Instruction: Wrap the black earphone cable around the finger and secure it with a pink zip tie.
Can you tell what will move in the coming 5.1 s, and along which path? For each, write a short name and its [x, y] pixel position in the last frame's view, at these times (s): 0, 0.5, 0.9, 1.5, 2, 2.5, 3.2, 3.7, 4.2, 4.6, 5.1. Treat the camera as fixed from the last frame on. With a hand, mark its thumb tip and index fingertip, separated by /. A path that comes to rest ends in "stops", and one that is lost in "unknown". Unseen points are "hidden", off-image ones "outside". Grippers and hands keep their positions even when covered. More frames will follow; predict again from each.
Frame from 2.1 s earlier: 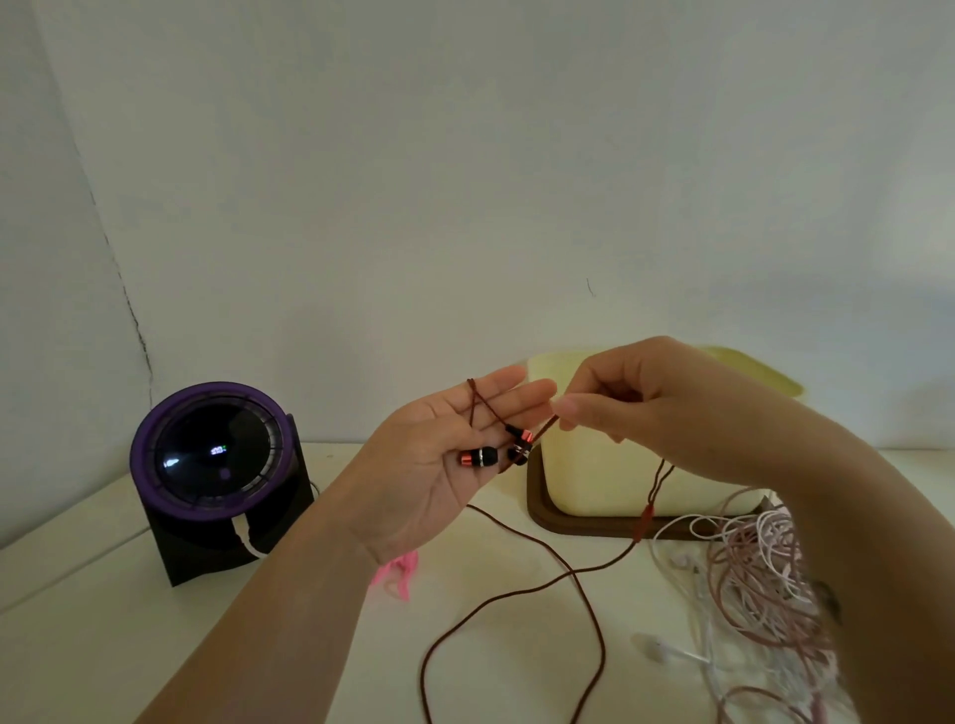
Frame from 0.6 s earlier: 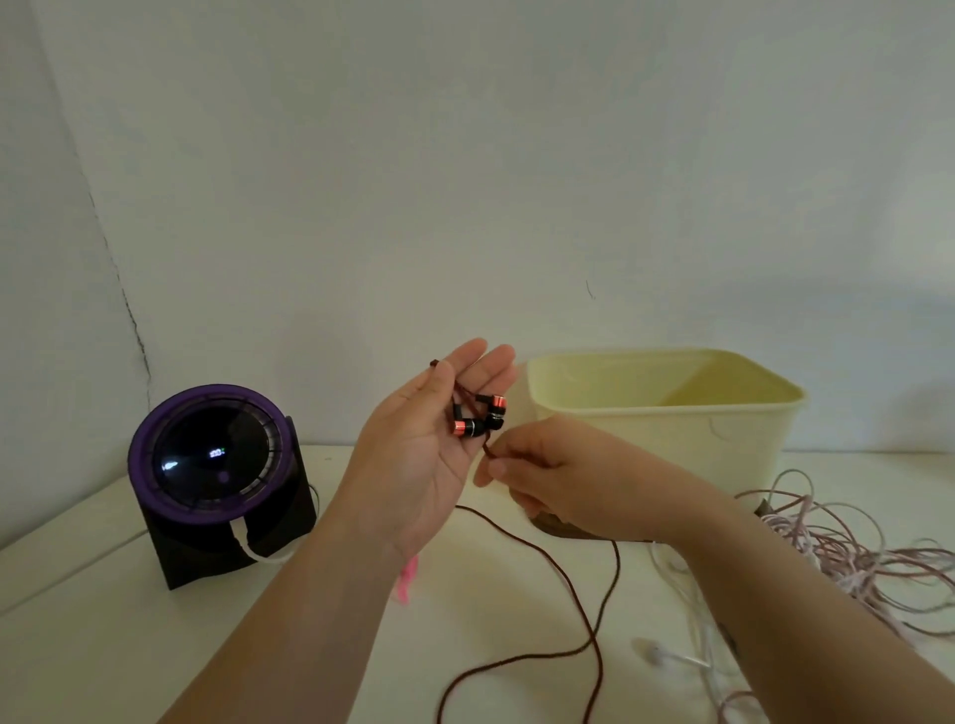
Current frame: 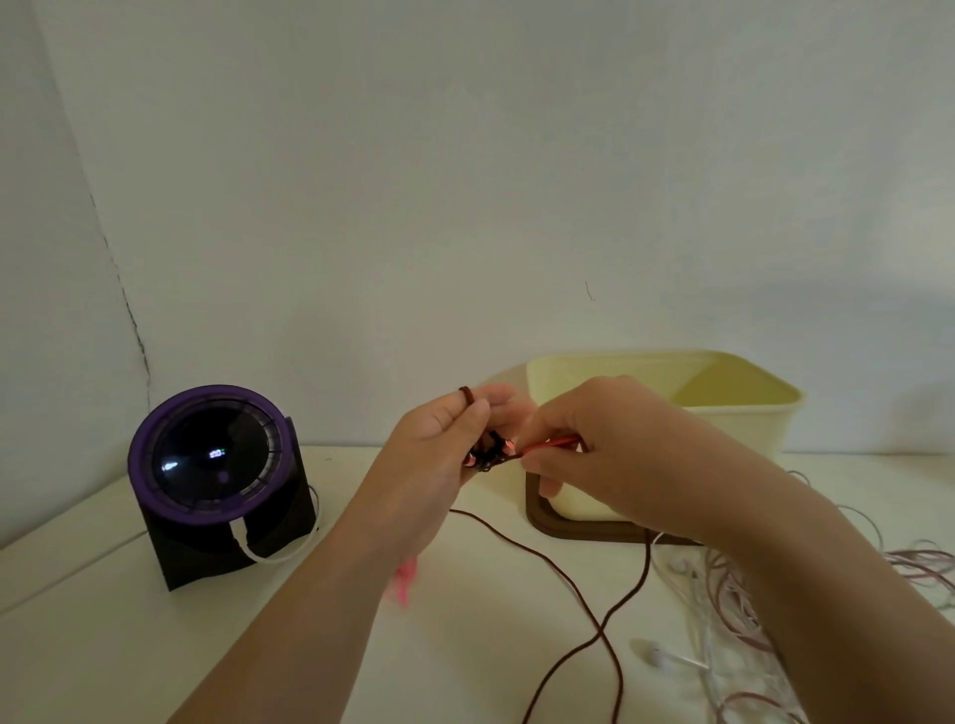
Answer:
black earphones with dark red cable: [492, 449] [458, 425] [498, 457] [546, 484] [477, 402] [513, 465] [528, 488] [460, 415] [524, 481] [459, 389] [520, 477]
left hand: [478, 400]/[515, 389] [436, 377]/[466, 360] [494, 409]/[537, 411] [553, 436]/[602, 458] [450, 354]/[502, 336] [507, 412]/[556, 433] [542, 430]/[600, 450] [440, 366]/[488, 361] [521, 423]/[584, 459] [435, 342]/[495, 325] [517, 424]/[580, 456]
right hand: [516, 446]/[506, 469] [522, 473]/[522, 508] [521, 443]/[512, 472] [548, 353]/[524, 358] [503, 442]/[500, 483] [536, 381]/[532, 419] [521, 368]/[507, 405] [494, 438]/[494, 483] [516, 369]/[524, 415] [483, 445]/[477, 491] [536, 363]/[530, 409]

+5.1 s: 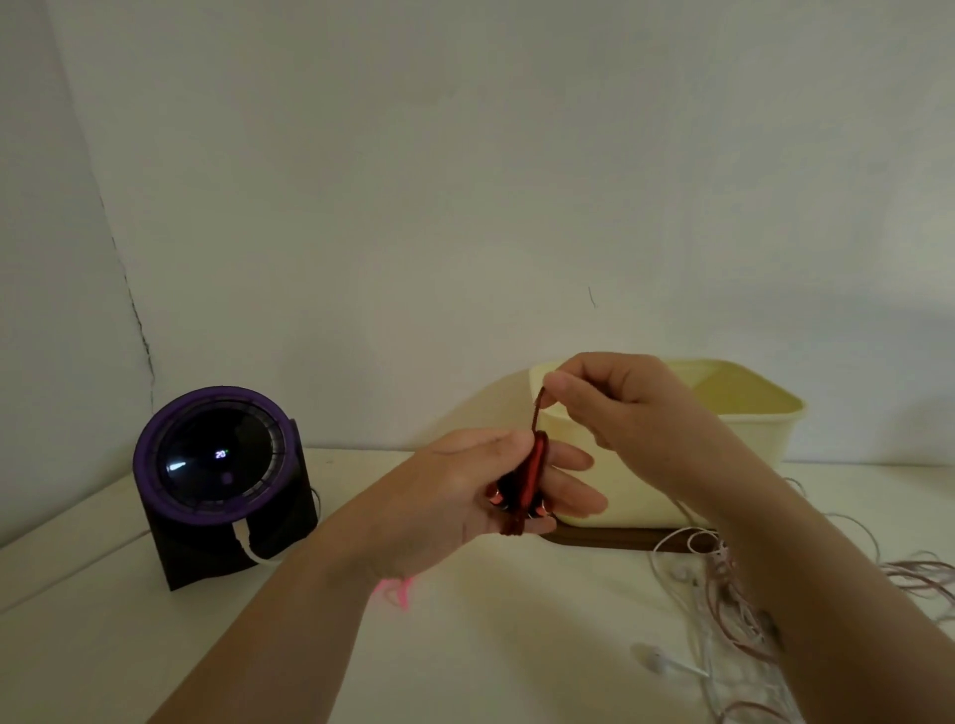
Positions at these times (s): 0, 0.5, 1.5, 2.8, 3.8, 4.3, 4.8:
black earphones with dark red cable: [525, 482] [462, 408] [475, 449] [501, 447] [503, 453] [506, 456] [509, 468]
left hand: [523, 429]/[584, 462] [441, 362]/[495, 352] [485, 388]/[539, 410] [489, 388]/[498, 441] [487, 394]/[517, 432] [502, 398]/[555, 420] [510, 399]/[557, 470]
right hand: [542, 369]/[536, 414] [487, 464]/[478, 501] [499, 418]/[472, 448] [510, 434]/[518, 459] [489, 430]/[506, 474] [493, 444]/[507, 480] [513, 446]/[511, 444]

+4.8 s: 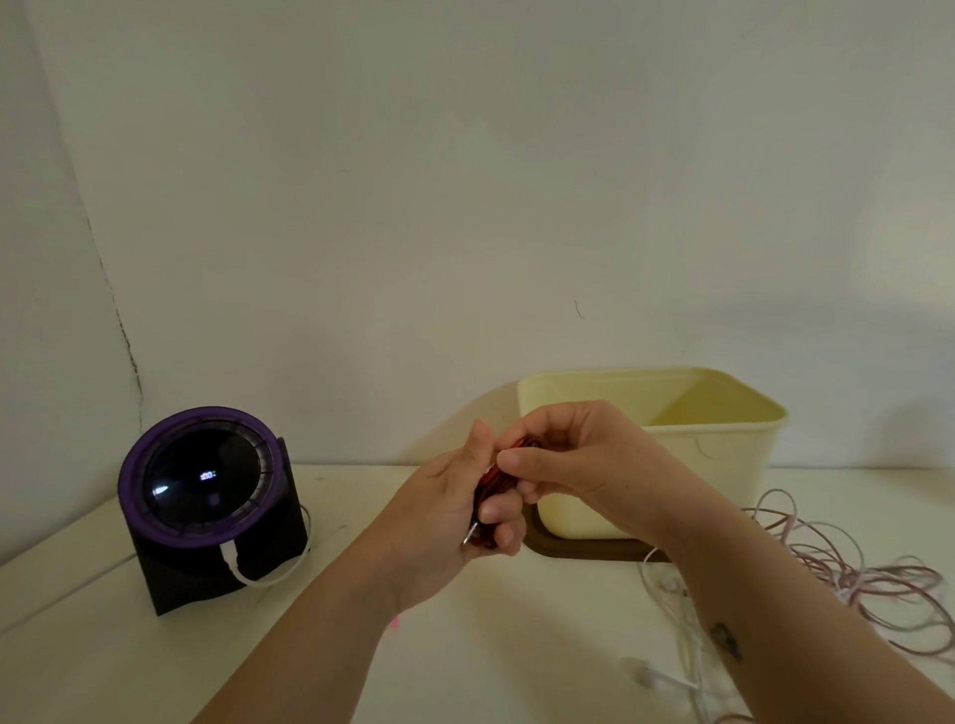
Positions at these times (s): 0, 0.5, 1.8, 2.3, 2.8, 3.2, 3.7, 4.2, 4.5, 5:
black earphones with dark red cable: [492, 485] [486, 488] [388, 541] [382, 542] [418, 448] [563, 340] [529, 357] [517, 364] [508, 365] [493, 378]
pink cable tie: hidden hidden [395, 613] [411, 597] [464, 472] [595, 390] [572, 413] [574, 422] [557, 424] [573, 448]
left hand: [492, 416]/[540, 486] [502, 487]/[507, 514] [386, 550]/[386, 583] [380, 553]/[379, 595] [429, 452]/[449, 494] [572, 346]/[606, 373] [545, 366]/[571, 397] [532, 362]/[560, 398] [514, 368]/[539, 407] [496, 385]/[512, 427]
right hand: [497, 463]/[493, 461] [487, 473]/[487, 479] [384, 589]/[398, 582] [402, 573]/[399, 586] [453, 477]/[444, 472] [571, 371]/[569, 370] [564, 397]/[553, 382] [581, 380]/[584, 380] [574, 392]/[572, 384] [568, 397]/[578, 382]

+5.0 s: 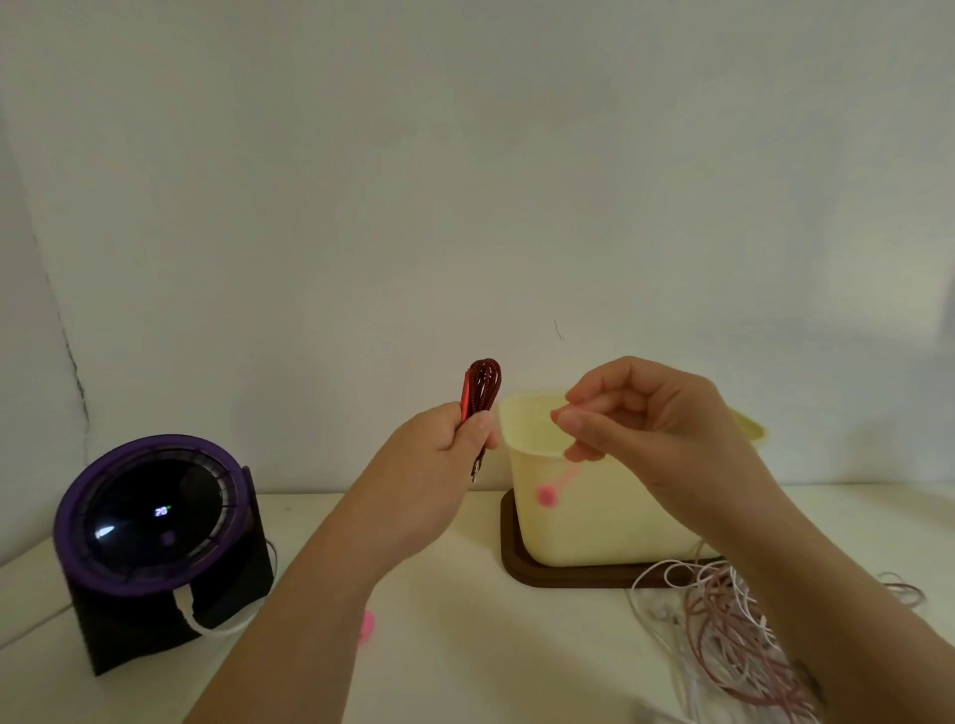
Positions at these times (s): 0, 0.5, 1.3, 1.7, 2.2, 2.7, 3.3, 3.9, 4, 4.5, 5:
black earphones with dark red cable: [479, 400] [549, 539] [542, 502] [540, 496] [532, 467] [551, 423] [587, 497] [514, 413] [519, 398] [540, 406] [544, 467]
pink cable tie: [566, 473] [575, 526] [566, 512] [560, 507] [550, 474] [547, 454] [582, 460] [515, 415] [523, 403] [533, 418] [533, 449]
left hand: [483, 408]/[499, 451] [576, 516]/[559, 569] [557, 501]/[565, 542] [540, 485]/[588, 518] [541, 429]/[555, 459] [539, 407]/[539, 427] [577, 461]/[569, 491] [507, 391]/[533, 387] [510, 381]/[524, 376] [520, 396]/[539, 380] [558, 452]/[570, 451]
right hand: [559, 420]/[569, 404] [516, 476]/[526, 465] [533, 479]/[513, 457] [526, 473]/[540, 476] [541, 434]/[548, 438] [542, 500]/[530, 486] [563, 455]/[575, 479] [521, 434]/[504, 413] [529, 427]/[526, 418] [552, 429]/[537, 430] [549, 467]/[553, 454]

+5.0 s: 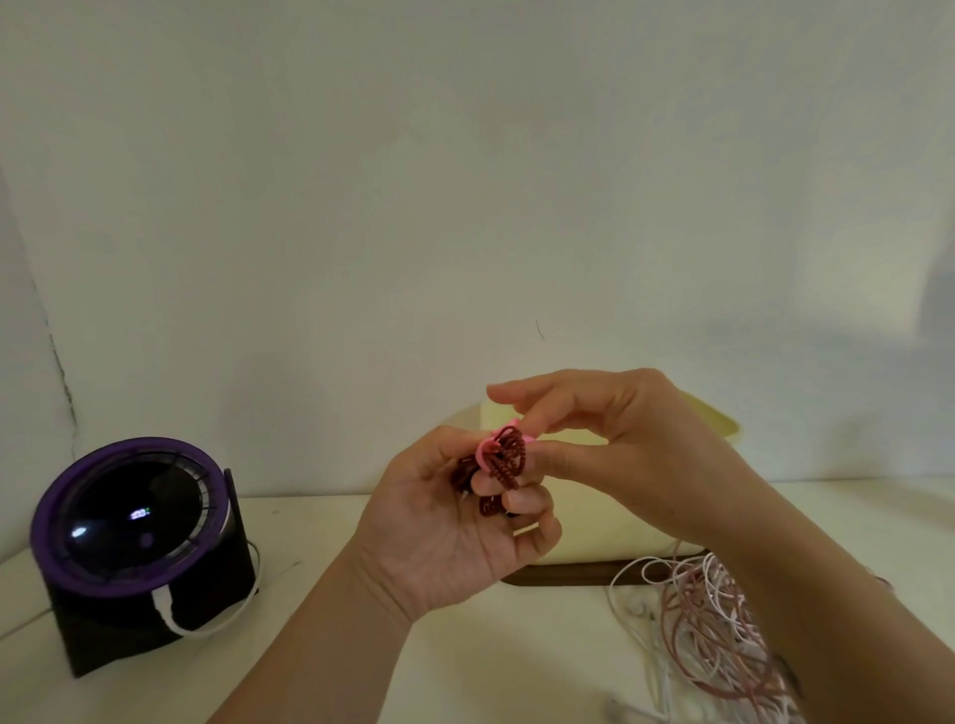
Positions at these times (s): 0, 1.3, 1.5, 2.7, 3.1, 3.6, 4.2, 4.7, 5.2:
black earphones with dark red cable: [500, 463] [499, 413] [510, 416] [530, 450] [525, 449] [530, 472] [525, 450] [521, 457] [515, 444]
pink cable tie: [489, 445] [529, 392] [535, 396] [548, 462] [527, 471] [563, 447] [567, 437] [532, 448] [525, 435]
left hand: [510, 447]/[529, 447] [515, 407]/[530, 391] [532, 412]/[542, 394] [551, 445]/[549, 425] [529, 457]/[531, 444] [531, 441]/[543, 446] [530, 448]/[536, 434] [521, 442]/[525, 432] [537, 454]/[529, 408]
right hand: [507, 463]/[508, 450] [520, 405]/[530, 394] [530, 403]/[534, 384] [541, 428]/[527, 402] [550, 438]/[540, 421] [514, 467]/[523, 432] [524, 449]/[535, 448] [546, 448]/[517, 436] [541, 434]/[528, 411]

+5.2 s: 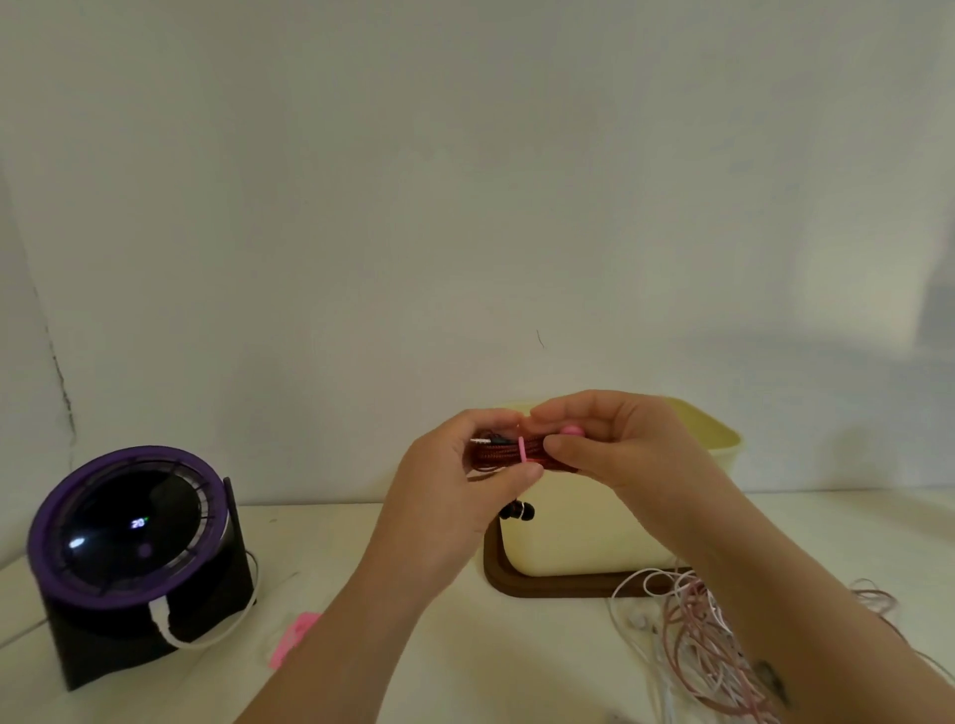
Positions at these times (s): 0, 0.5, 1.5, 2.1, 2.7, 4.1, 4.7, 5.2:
black earphones with dark red cable: [518, 455] [512, 477] [537, 496] [550, 472] [551, 471] [497, 441] [528, 423] [524, 446]
pink cable tie: [528, 446] [515, 468] [534, 493] [539, 464] [541, 462] [495, 452] [513, 421] [519, 420]
left hand: [540, 465]/[532, 419] [528, 478]/[551, 478] [532, 475]/[546, 501] [545, 462]/[566, 449] [545, 459]/[569, 450] [499, 423]/[527, 421] [502, 410]/[521, 404] [512, 432]/[515, 439]
right hand: [544, 444]/[532, 422] [531, 466]/[508, 452] [548, 478]/[526, 465] [554, 431]/[550, 423] [590, 462]/[564, 449] [500, 455]/[475, 445] [525, 435]/[519, 403] [532, 427]/[511, 426]

